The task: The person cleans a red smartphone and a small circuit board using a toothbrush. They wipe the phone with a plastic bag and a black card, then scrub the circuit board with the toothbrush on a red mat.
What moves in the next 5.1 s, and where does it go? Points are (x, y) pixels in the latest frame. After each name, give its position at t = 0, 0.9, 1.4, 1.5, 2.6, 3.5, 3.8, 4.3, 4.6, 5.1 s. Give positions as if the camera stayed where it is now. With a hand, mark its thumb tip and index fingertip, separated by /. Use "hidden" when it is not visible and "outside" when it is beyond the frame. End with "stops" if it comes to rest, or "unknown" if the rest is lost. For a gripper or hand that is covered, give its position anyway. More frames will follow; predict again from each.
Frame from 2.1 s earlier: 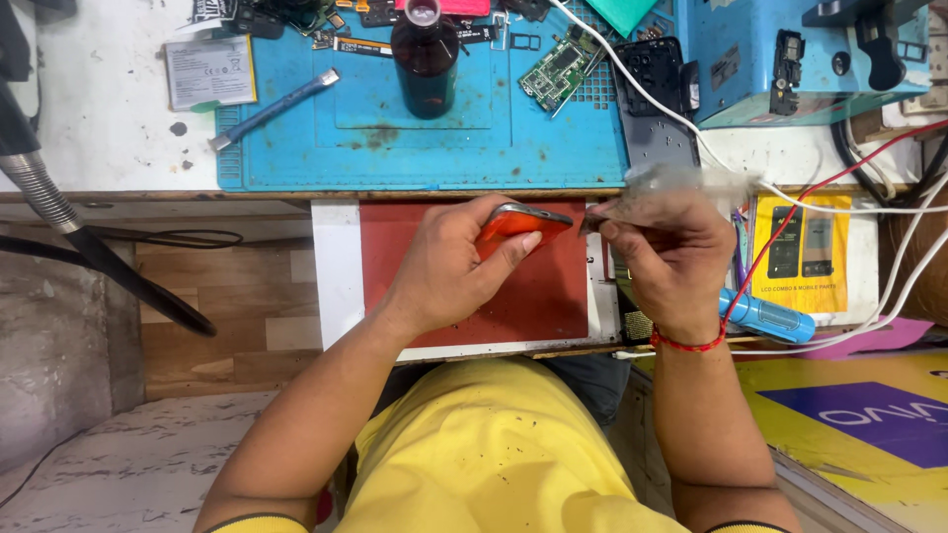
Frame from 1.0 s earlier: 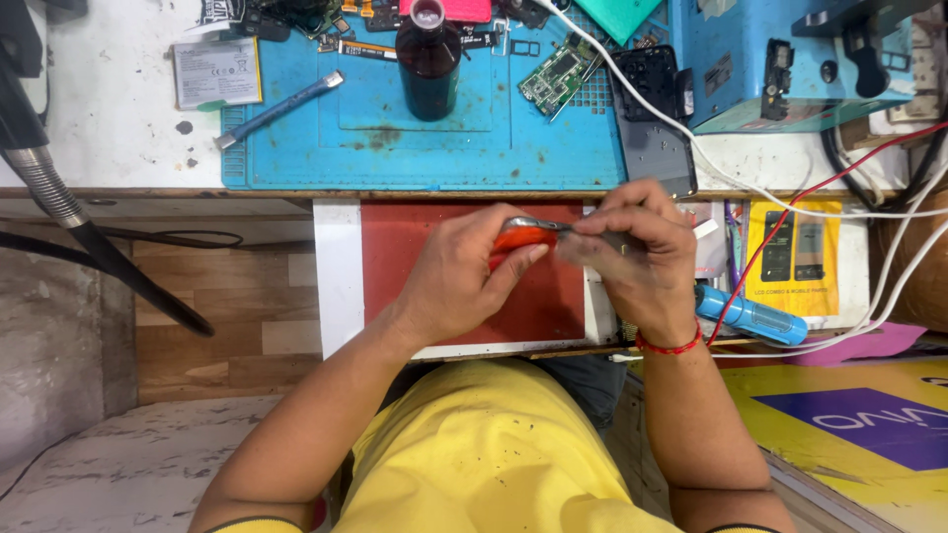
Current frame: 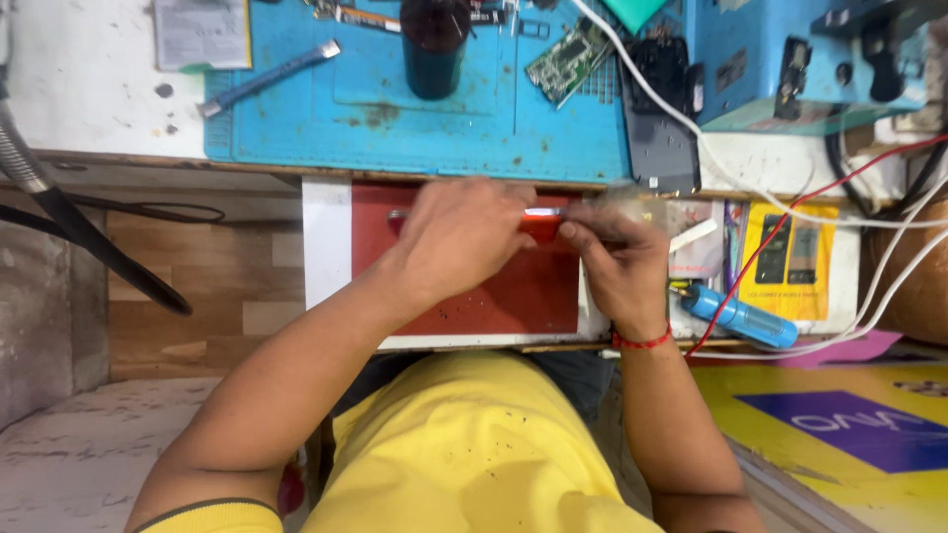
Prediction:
red smartphone: (511, 222) (518, 233) (518, 232) (519, 235) (516, 230) (509, 220) (464, 195) (554, 220) (853, 11) outside
clear plastic film: (622, 215) (629, 213) (606, 194) (614, 199) (603, 198) (685, 222) (574, 214) stops
left hand: (523, 234)/(510, 210) (521, 236)/(516, 215) (521, 236)/(516, 215) (521, 236)/(516, 214) (520, 231)/(512, 208) (512, 237)/(494, 199) (433, 178)/(450, 157) (504, 194)/(542, 201) (543, 261)/(531, 200) (443, 261)/(431, 229)
right hand: (565, 228)/(567, 216) (565, 240)/(577, 226) (566, 230)/(568, 221) (565, 230)/(566, 223) (565, 225)/(557, 211) (633, 241)/(633, 232) (577, 252)/(620, 211) (565, 281)/(590, 227) (807, 156)/(900, 102) (945, 23)/outside

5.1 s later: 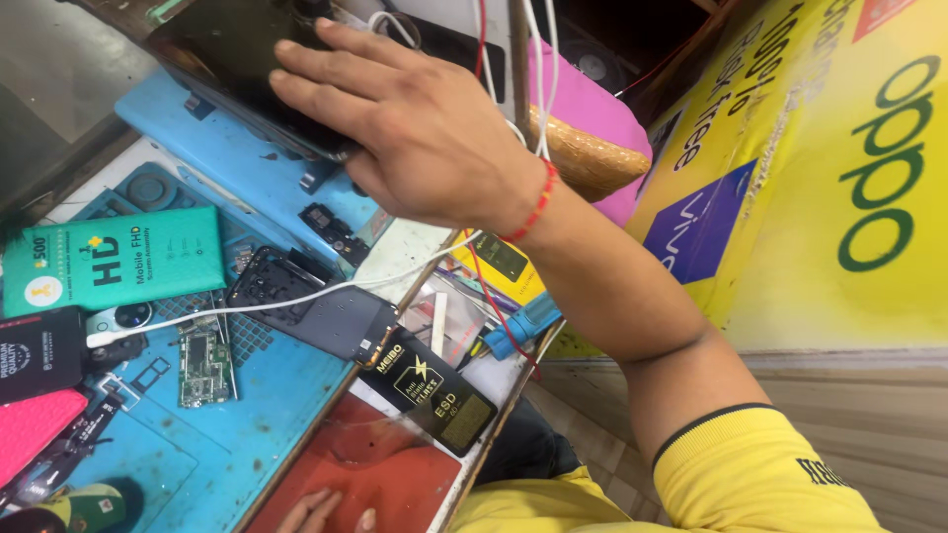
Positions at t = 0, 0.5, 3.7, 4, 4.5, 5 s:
left hand: (356, 492)/(320, 485) (373, 499)/(343, 488) (356, 497)/(335, 495) stops
right hand: (368, 148)/(284, 80) (355, 167)/(274, 67) (400, 253)/(388, 250) (465, 318)/(463, 311) (377, 348)/(360, 343) (357, 315)/(348, 310)

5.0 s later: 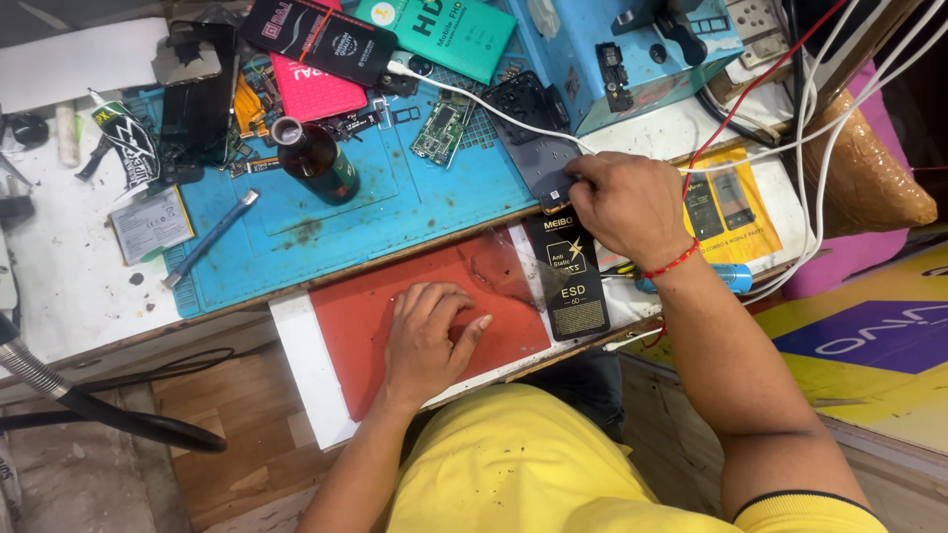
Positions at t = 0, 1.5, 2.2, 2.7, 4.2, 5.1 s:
small green circuit board: (443, 129) (444, 303) (441, 313) (440, 311) (450, 320) (442, 312)
purple toothbrush: (657, 220) (657, 220) (657, 220) (651, 209) (791, 113) (487, 321)
left hand: (486, 320)/(467, 307) (421, 321)/(430, 299) (439, 337)/(427, 313) (442, 336)/(429, 310) (455, 344)/(439, 317) (449, 338)/(408, 295)
right hand: (581, 178)/(573, 171) (541, 300)/(555, 262) (661, 244)/(669, 225) (664, 228)/(673, 209) (780, 170)/(769, 170) (530, 354)/(490, 316)

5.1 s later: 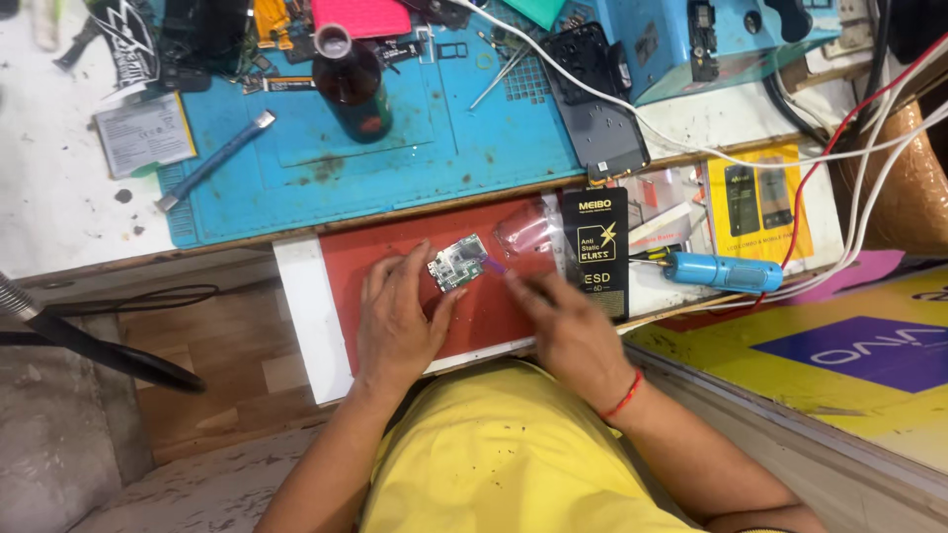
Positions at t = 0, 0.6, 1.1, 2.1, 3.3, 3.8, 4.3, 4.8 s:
clear plastic film: (529, 240) (532, 250) (759, 208) stops
purple toothbrush: (511, 277) (573, 238) (530, 279) (661, 211) (483, 282) (520, 285) (499, 267) (412, 340)
left hand: (460, 291)/(425, 239) (458, 290)/(437, 251) (462, 290)/(446, 260) (466, 287)/(450, 256) (461, 293)/(427, 246) (423, 336)/(413, 336) (483, 392)/(485, 327) (380, 431)/(343, 419)
right hand: (542, 318)/(508, 273) (539, 299)/(572, 248) (543, 296)/(547, 273) (646, 246)/(638, 204) (525, 320)/(484, 279) (532, 306)/(524, 257) (502, 289)/(506, 256) (439, 331)/(413, 315)

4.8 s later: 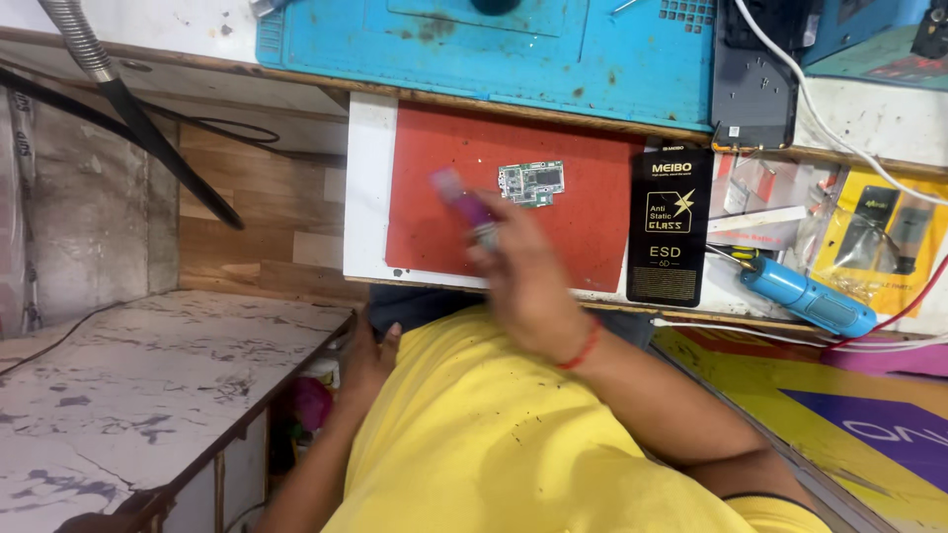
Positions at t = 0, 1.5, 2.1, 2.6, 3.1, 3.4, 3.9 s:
small green circuit board: (530, 184) (551, 176) (547, 177) (547, 177) (547, 177) (553, 182) (546, 194)
purple toothbrush: (477, 216) (565, 187) (551, 174) (553, 182) (552, 177) (580, 156) (575, 172)
brown glass bottle: (495, 6) (495, 6) (495, 6) outside hidden hidden hidden
left hand: (390, 322)/(358, 300) (528, 191)/(522, 139) (532, 145)/(507, 90) outside unknown
right hand: (496, 230)/(474, 206) (596, 226)/(575, 167) (588, 226)/(560, 168) (571, 229)/(555, 183) (573, 228)/(560, 182) (603, 231)/(582, 163) (597, 241)/(578, 176)

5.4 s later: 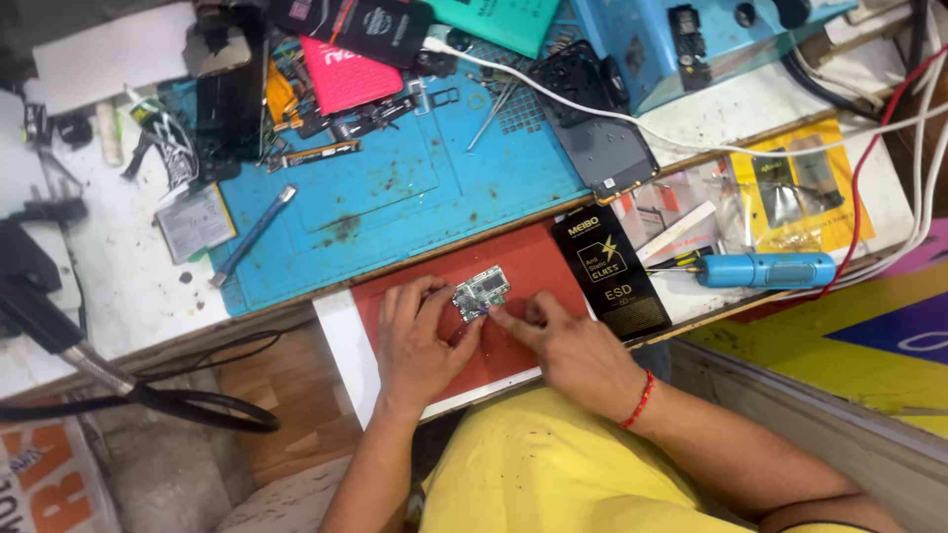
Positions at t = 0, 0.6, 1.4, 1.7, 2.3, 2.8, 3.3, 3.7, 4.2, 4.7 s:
small green circuit board: (480, 293) (462, 301) (483, 290) (487, 290) (490, 288) (492, 287) (489, 292) stops
purple toothbrush: (493, 311) (510, 293) (485, 320) (509, 291) (471, 318) (497, 311) (503, 300) (482, 326) (481, 325) (485, 313)

